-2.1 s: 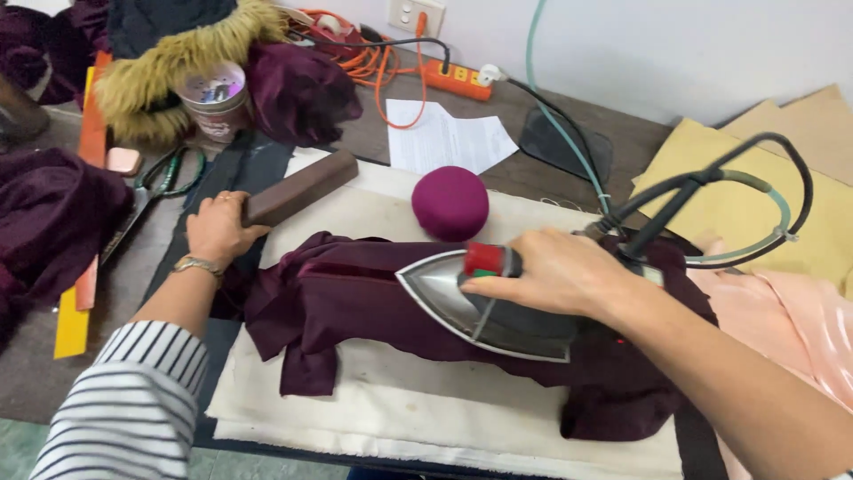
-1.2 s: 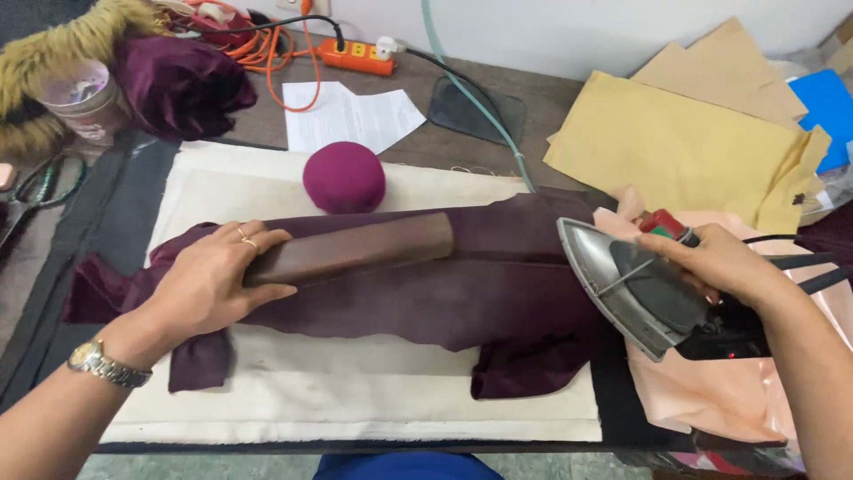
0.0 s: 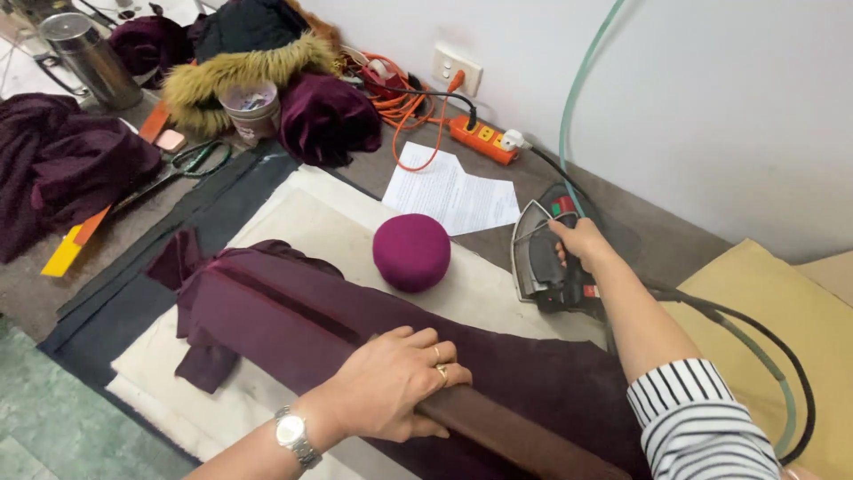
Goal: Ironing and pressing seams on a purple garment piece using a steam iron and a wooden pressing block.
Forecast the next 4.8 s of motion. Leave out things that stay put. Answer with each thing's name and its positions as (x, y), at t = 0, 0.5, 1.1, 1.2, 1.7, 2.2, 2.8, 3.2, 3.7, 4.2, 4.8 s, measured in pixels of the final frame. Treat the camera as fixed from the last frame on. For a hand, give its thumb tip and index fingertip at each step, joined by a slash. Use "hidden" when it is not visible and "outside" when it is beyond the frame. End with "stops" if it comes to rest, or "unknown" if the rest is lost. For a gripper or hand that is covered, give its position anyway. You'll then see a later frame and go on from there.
wooden pressing block: (513, 433) (485, 414) (213, 186) (210, 198) (190, 222) stops
purple garment piece: (413, 367) (413, 367) (413, 367) (413, 367) (408, 377) (405, 384) (441, 398) (445, 397) (503, 429) (503, 353) outside
left hand: (447, 437)/(464, 381) (423, 419)/(435, 371) (190, 216)/(176, 189) (192, 221)/(181, 196) (244, 368)/(254, 336) (317, 375)/(305, 362) outside (294, 272)/(289, 272) (276, 249)/(270, 238) (377, 268)/(372, 255) (370, 340)/(383, 312)
right hand: (550, 220)/(561, 236) (566, 269)/(567, 272) (596, 419)/(597, 416) (586, 415)/(589, 410) (571, 399)/(579, 372) (577, 377)/(583, 372) (810, 470)/(807, 471) (745, 465)/(739, 467) outside outside (634, 428)/(628, 431)

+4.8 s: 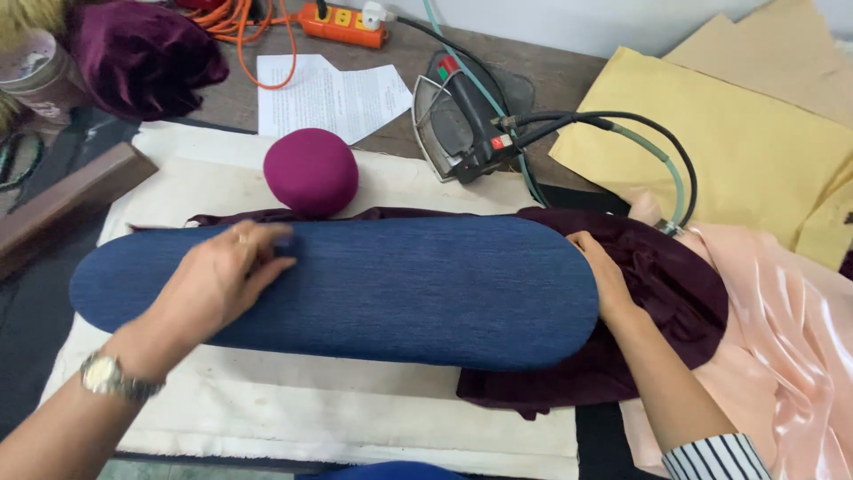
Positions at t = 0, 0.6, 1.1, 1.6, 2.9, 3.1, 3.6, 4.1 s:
purple garment piece: (626, 300) (614, 269) (589, 235) (534, 214) (497, 213) (459, 263) (442, 279) (422, 285)
left hand: (288, 266)/(290, 234) (342, 236)/(369, 227) (364, 194)/(356, 196) (335, 197)/(332, 137) (132, 154)/(168, 102) (137, 254)/(178, 224) (82, 292)/(102, 317) (44, 320)/(77, 333)
right hand: (561, 244)/(558, 250) (640, 191)/(624, 185) (562, 265)/(552, 240) (589, 218)/(579, 217) (825, 248)/(832, 242) (725, 352)/(712, 315) (736, 364)/(722, 349) (688, 392)/(681, 362)

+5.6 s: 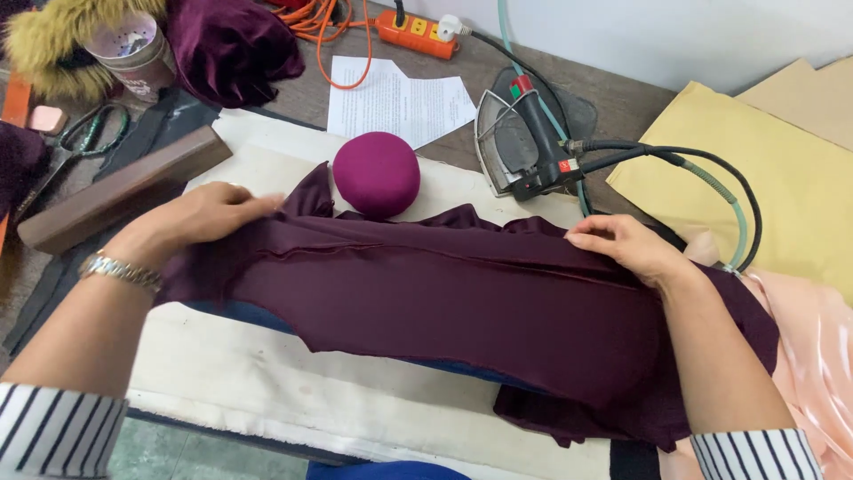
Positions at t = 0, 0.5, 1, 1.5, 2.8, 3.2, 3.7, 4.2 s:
steam iron: (526, 139) (526, 139) (526, 139) (526, 139) (524, 138) (620, 144) (656, 292) (561, 270)
purple garment piece: (467, 300) (472, 299) (470, 296) (462, 294) (450, 310) stops
left hand: (285, 200)/(261, 219) (267, 201)/(252, 201) (205, 246)/(181, 255) (347, 354)/(362, 328) (409, 272)/(413, 239) (431, 292)/(446, 255) (407, 296)/(414, 250) (387, 303)/(385, 247)
right hand: (569, 240)/(566, 240) (576, 233)/(579, 231) (473, 333)/(475, 318) (465, 350)/(466, 339) (512, 95)/(525, 118) (612, 88)/(641, 126) (660, 264)/(684, 282) (550, 259)/(618, 253)

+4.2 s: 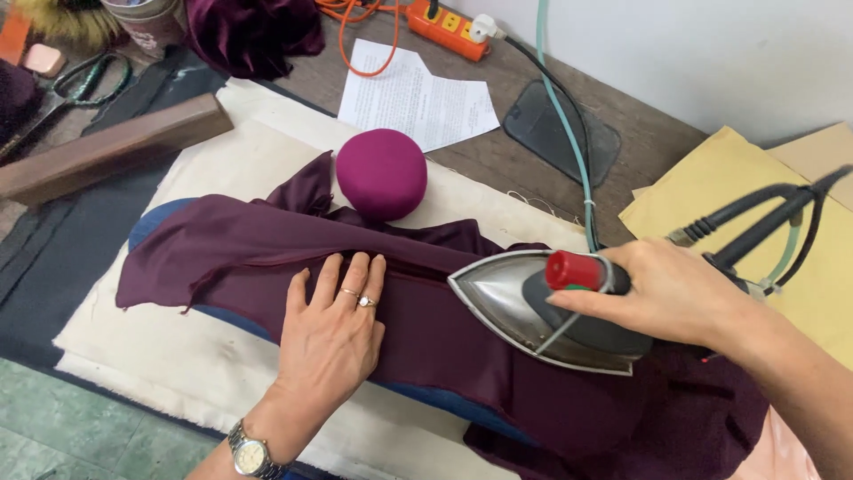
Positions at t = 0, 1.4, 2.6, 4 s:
steam iron: (560, 312) (534, 174) (542, 172) (542, 172)
purple garment piece: (433, 327) (433, 327) (447, 314) (426, 330)
blue padded sleeve board: (400, 389) (400, 389) (381, 379) (290, 384)
left hand: (372, 315)/(379, 256) (357, 319)/(360, 259) (229, 212)/(193, 196) (231, 202)/(215, 200)
right hand: (550, 301)/(624, 307) (534, 127)/(548, 155) (635, 321)/(635, 309) (593, 365)/(577, 377)

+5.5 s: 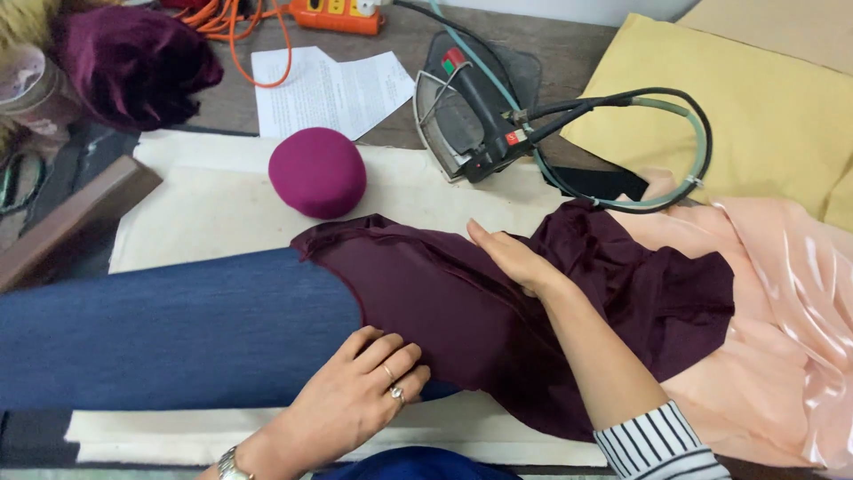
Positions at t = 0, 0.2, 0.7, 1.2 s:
left hand: (417, 384)/(428, 366) (419, 374)/(421, 374) (472, 404)/(474, 404) (441, 338)/(446, 302)
right hand: (469, 223)/(463, 258) (483, 237)/(492, 261) (508, 230)/(532, 250) (519, 264)/(513, 226)

